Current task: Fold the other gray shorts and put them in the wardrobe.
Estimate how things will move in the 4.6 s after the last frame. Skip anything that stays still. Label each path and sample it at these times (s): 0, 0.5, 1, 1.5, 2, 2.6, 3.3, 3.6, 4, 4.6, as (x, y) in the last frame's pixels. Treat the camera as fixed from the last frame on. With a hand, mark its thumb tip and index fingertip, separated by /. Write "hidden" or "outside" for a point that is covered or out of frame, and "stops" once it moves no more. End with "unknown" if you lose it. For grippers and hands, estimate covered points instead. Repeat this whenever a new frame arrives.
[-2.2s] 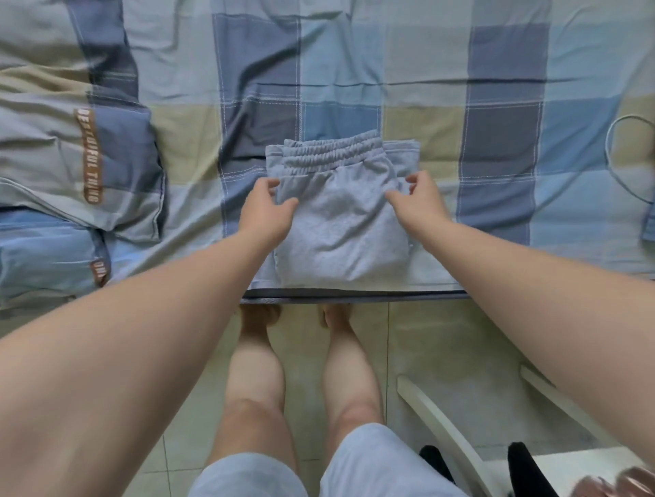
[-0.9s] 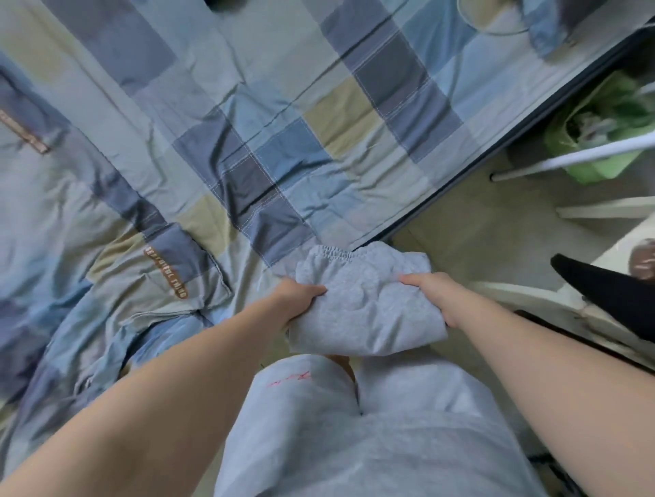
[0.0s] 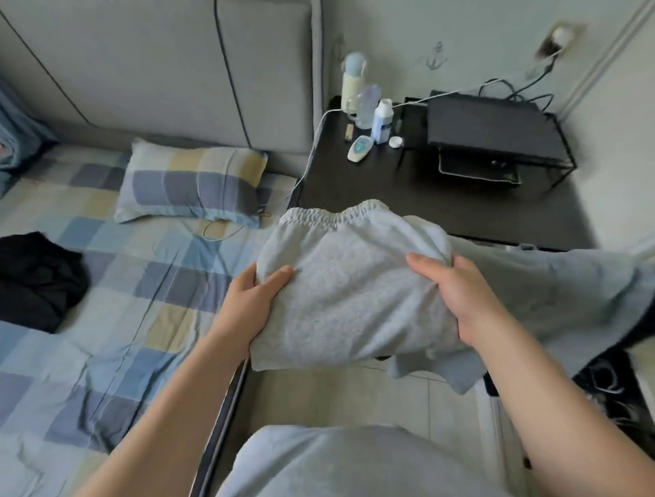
light gray shorts: (353, 289) outside outside outside outside outside outside stops
left hand: (290, 266)/(289, 268) (645, 253)/(628, 254) outside outside outside outside outside outside outside (547, 438)/(561, 402)
right hand: (406, 255)/(406, 255) outside outside outside outside outside outside outside outside outside/(645, 474)

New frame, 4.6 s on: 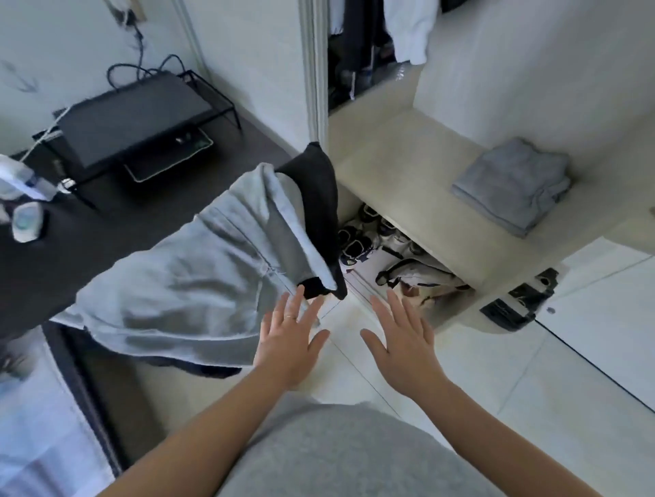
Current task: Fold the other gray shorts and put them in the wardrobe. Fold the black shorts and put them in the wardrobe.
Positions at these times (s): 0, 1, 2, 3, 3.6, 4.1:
left hand: (324, 327)/(318, 293) outside outside outside outside outside
right hand: (366, 328)/(373, 293) outside outside outside outside outside

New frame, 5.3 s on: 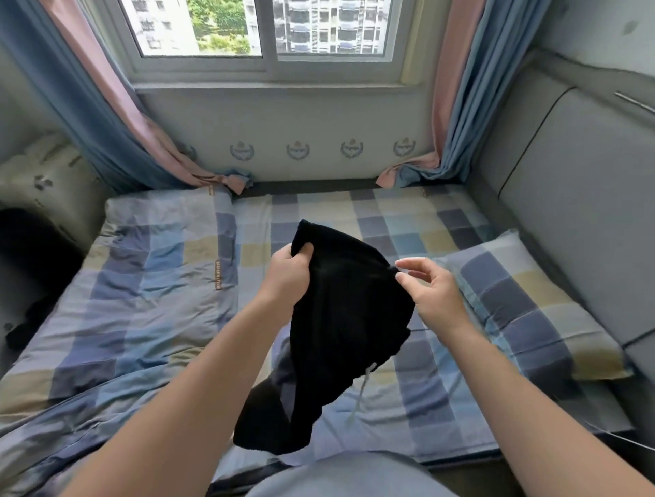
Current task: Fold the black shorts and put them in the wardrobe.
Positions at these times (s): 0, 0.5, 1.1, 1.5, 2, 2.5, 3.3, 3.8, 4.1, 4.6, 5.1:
black drawstring shorts: (338, 323) (366, 310) (379, 312) (403, 301) (367, 326) (377, 332) (352, 332) (366, 324) (380, 330) (363, 334) (352, 349)
left hand: (308, 242)/(322, 252) (352, 226)/(354, 234) (359, 257)/(359, 253) (404, 308)/(403, 304) (365, 250)/(370, 257) (374, 275)/(368, 275) (356, 270)/(361, 283) (377, 290)/(373, 280) (337, 291)/(347, 283) (284, 313)/(297, 309) (291, 326)/(295, 319)
right hand: (396, 274)/(392, 267) (379, 293)/(375, 298) (401, 255)/(396, 258) (405, 227)/(402, 227) (376, 293)/(387, 266) (389, 282)/(382, 289) (370, 315)/(362, 277) (385, 268)/(379, 272) (399, 263)/(392, 257) (439, 300)/(422, 300) (426, 315)/(415, 306)

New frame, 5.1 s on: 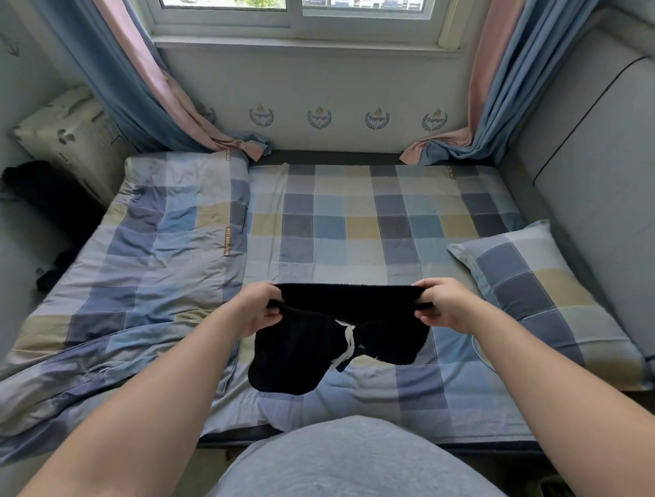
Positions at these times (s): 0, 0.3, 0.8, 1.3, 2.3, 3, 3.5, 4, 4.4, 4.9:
black drawstring shorts: (340, 330) (343, 330) (346, 304) (342, 317) (348, 316) (335, 308) (352, 252) (334, 355) (330, 403) (331, 389)
left hand: (278, 301)/(282, 294) (285, 290)/(289, 271) (284, 260)/(281, 272) (304, 250)/(312, 261) (336, 281)/(351, 260) (315, 270)/(326, 268) (315, 244)/(331, 237) (300, 398)/(311, 390) (293, 477)/(300, 477) (307, 383)/(314, 379)
right hand: (422, 304)/(410, 294) (412, 296)/(405, 276) (414, 266)/(415, 273) (383, 257)/(377, 256) (389, 271)/(375, 261) (359, 295)/(358, 276) (369, 256)/(370, 247) (355, 415)/(345, 399) (342, 490)/(340, 484) (344, 386)/(348, 386)

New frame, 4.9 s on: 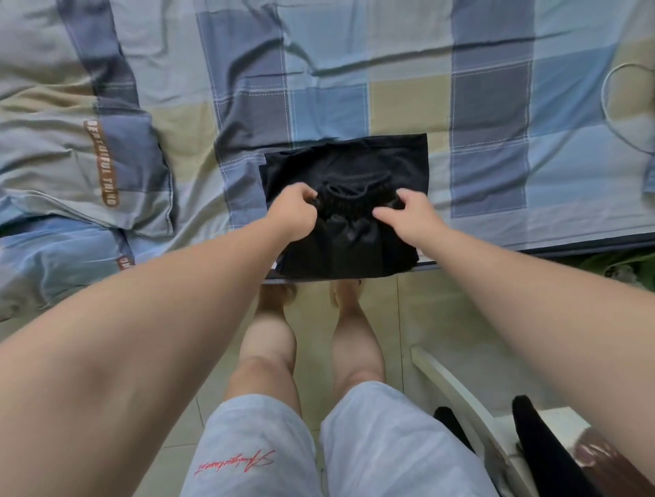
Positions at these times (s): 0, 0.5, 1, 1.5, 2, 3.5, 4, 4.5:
black drawstring shorts: (348, 213) (344, 204) (341, 208) (349, 282) outside outside outside outside
left hand: (303, 208)/(315, 198) (301, 206)/(255, 197) (307, 202)/(282, 208) (326, 244)/(316, 247) (352, 431)/(341, 415) outside outside outside
right hand: (372, 209)/(378, 205) (387, 184)/(432, 172) (368, 205)/(384, 202) (383, 284)/(392, 290) outside outside outside outside

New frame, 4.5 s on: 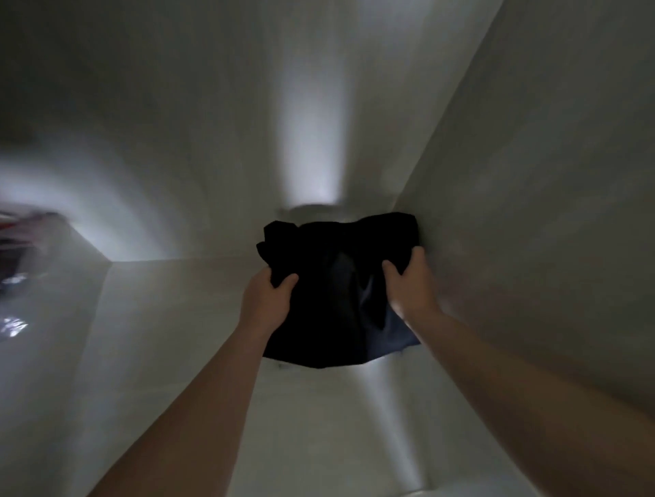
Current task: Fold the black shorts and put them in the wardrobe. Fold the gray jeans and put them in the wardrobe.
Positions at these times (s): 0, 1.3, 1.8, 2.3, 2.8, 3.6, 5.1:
black drawstring shorts: (340, 292) (323, 298) (323, 298) (323, 298) (323, 298) (323, 298) hidden
left hand: (295, 271)/(293, 267) (317, 351)/(305, 322) outside outside unknown
right hand: (386, 264)/(399, 256) (344, 356)/(357, 326) outside/(358, 461) outside unknown

